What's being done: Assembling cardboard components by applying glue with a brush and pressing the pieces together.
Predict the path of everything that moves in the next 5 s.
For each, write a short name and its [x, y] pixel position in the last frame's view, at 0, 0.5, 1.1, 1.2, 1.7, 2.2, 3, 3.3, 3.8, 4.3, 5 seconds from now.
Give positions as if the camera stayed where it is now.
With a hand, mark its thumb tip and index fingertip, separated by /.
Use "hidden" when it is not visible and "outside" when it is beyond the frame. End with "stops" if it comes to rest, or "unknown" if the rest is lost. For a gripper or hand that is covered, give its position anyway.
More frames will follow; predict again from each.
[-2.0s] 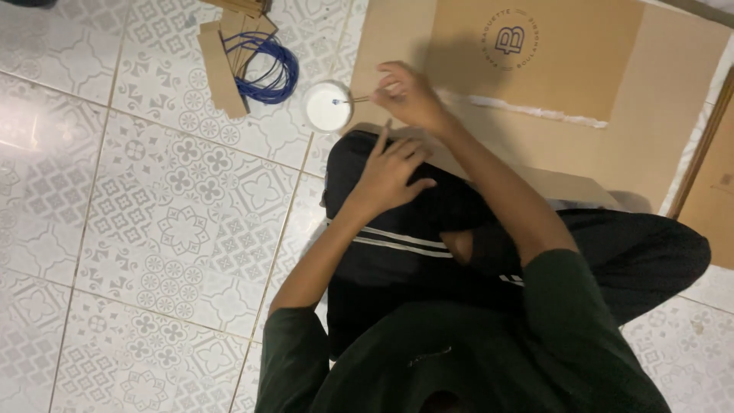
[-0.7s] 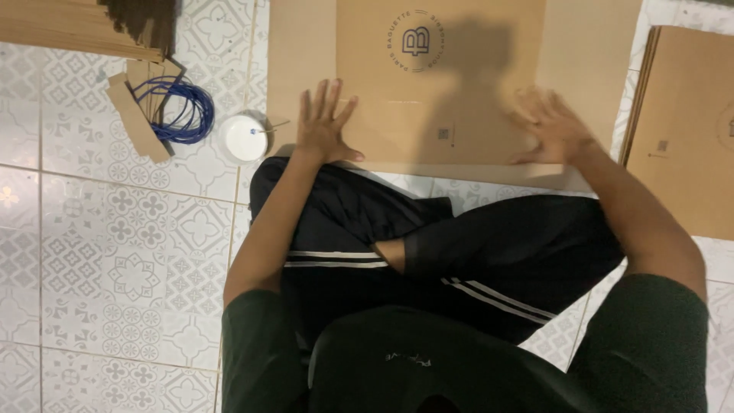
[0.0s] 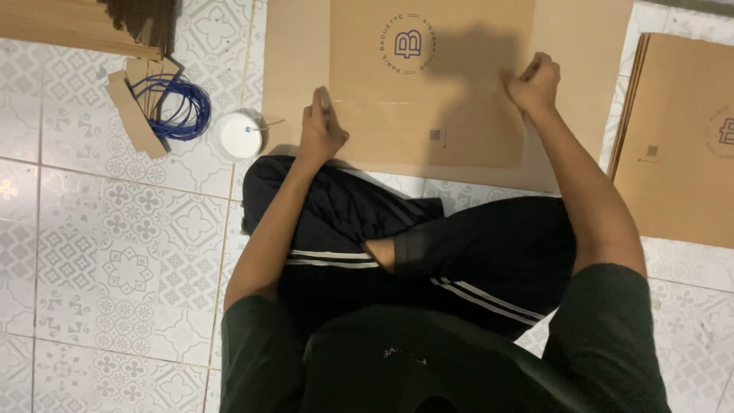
brown paper bag with blue logo: [427, 73] [440, 75] [426, 127] [420, 133] [423, 129] [420, 124] [424, 125] [424, 125] [425, 126] stops
left hand: [341, 133]/[317, 90] [344, 124]/[317, 90] [339, 109]/[340, 106] [336, 108]/[331, 99] [362, 97]/[351, 65] [378, 106]/[375, 77] [376, 87]/[364, 53] [363, 69]/[337, 42] [337, 75]/[322, 57] [369, 90]/[373, 79] [399, 120]/[404, 98]
right hand: [506, 71]/[525, 70] [535, 53]/[542, 59] [467, 205]/[461, 194] [435, 231]/[416, 237] [471, 93]/[486, 66] [458, 104]/[477, 68] [457, 105]/[475, 68] [458, 104]/[476, 64] [457, 104]/[476, 64] [455, 103]/[475, 65] [426, 110]/[424, 98]

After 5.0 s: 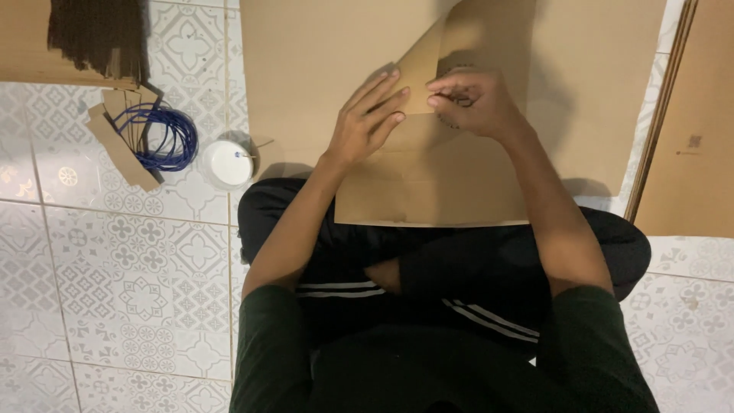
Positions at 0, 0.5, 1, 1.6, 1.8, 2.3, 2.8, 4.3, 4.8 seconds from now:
left hand: [405, 116]/[408, 92] [408, 121]/[404, 93] [381, 93]/[364, 59] [392, 102]/[367, 60] [393, 104]/[379, 61] [392, 109]/[392, 71] [388, 91]/[365, 50] [390, 89]/[381, 50] [385, 91]/[387, 52]
right hand: [433, 103]/[429, 91] [436, 110]/[430, 96] [462, 84]/[473, 52] [478, 64]/[503, 30] [490, 47]/[522, 5] [483, 35]/outside [446, 78]/[455, 35] [398, 99]/[431, 37] outside

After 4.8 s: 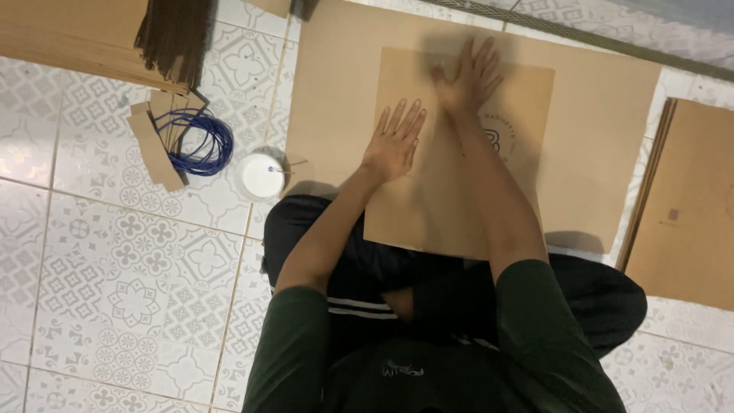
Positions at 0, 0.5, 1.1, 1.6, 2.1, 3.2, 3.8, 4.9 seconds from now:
left hand: [413, 141]/[420, 109] [401, 110]/[400, 87] [418, 104]/[423, 73] [417, 106]/[422, 74] [420, 103]/[420, 69] [420, 114]/[419, 77] [419, 112]/[417, 74] [425, 113]/[417, 73]
right hand: [432, 65]/[472, 36] [475, 87]/[499, 55] [486, 117]/[513, 83] [437, 104]/[444, 70] [488, 106]/[512, 73] [456, 72]/[462, 43] [489, 141]/[495, 100] [423, 98]/[451, 46]

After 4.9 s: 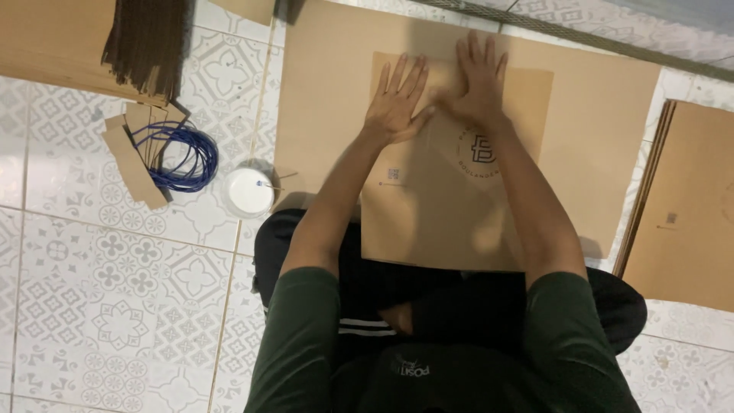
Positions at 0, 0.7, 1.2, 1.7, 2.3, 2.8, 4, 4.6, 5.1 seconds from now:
left hand: [433, 109]/[424, 67] [431, 114]/[422, 68] [420, 104]/[423, 69] [418, 105]/[421, 71] [416, 103]/[419, 68] [422, 102]/[418, 75] [422, 166]/[416, 113] [423, 170]/[421, 118] [419, 176]/[418, 118]
right hand: [431, 93]/[459, 39] [436, 42]/[451, 48] [434, 79]/[440, 62] [429, 189]/[419, 162] [420, 163]/[413, 137] [431, 183]/[426, 174] [436, 140]/[420, 118] [466, 130]/[466, 110] [431, 166]/[417, 146]

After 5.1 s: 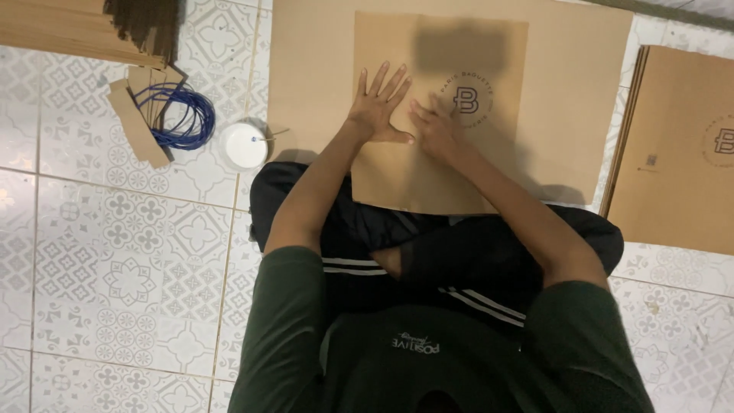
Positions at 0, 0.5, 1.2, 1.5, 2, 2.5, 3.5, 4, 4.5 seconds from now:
brown paper bag with blue logo: [436, 115] [441, 104] [429, 93] stops
left hand: [412, 141]/[408, 81] [417, 130]/[406, 88] [412, 110]/[406, 67] [409, 110]/[402, 66] [411, 108]/[401, 64] [408, 133]/[400, 66] [378, 143]/[384, 111] [380, 155]/[388, 115] [375, 182]/[384, 117]
right hand: [424, 131]/[409, 111] [467, 120]/[477, 90] [444, 84]/[445, 56] [415, 54]/[420, 31] [411, 84]/[416, 49] [423, 57]/[430, 43] [466, 134]/[473, 100] [440, 186]/[421, 152] [389, 95]/[398, 77]

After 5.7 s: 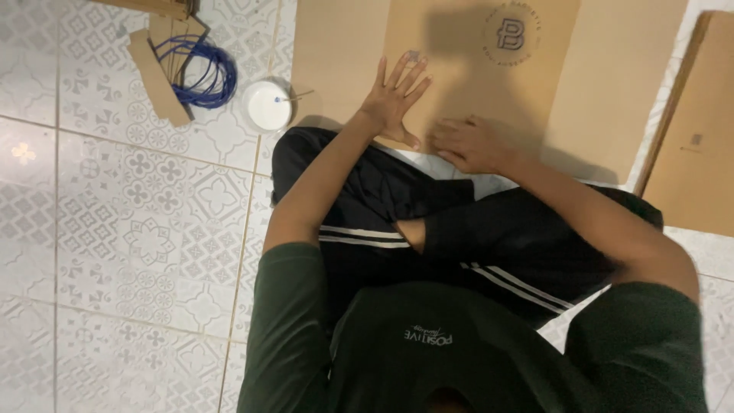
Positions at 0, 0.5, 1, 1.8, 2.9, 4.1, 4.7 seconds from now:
brown paper bag with blue logo: [473, 60] [473, 60] [473, 60] [473, 60] [473, 60] [597, 83] outside
left hand: [419, 147]/[427, 78] [422, 145]/[424, 76] [421, 149]/[427, 72] [424, 142]/[427, 81] [425, 149]/[421, 71] [468, 95]/[456, 81] [702, 217]/[690, 208]
right hand: [441, 153]/[432, 138] [434, 80]/[447, 81] [435, 157]/[439, 105] [429, 127]/[437, 80] [429, 75]/[452, 57] [645, 150]/[639, 163] outside

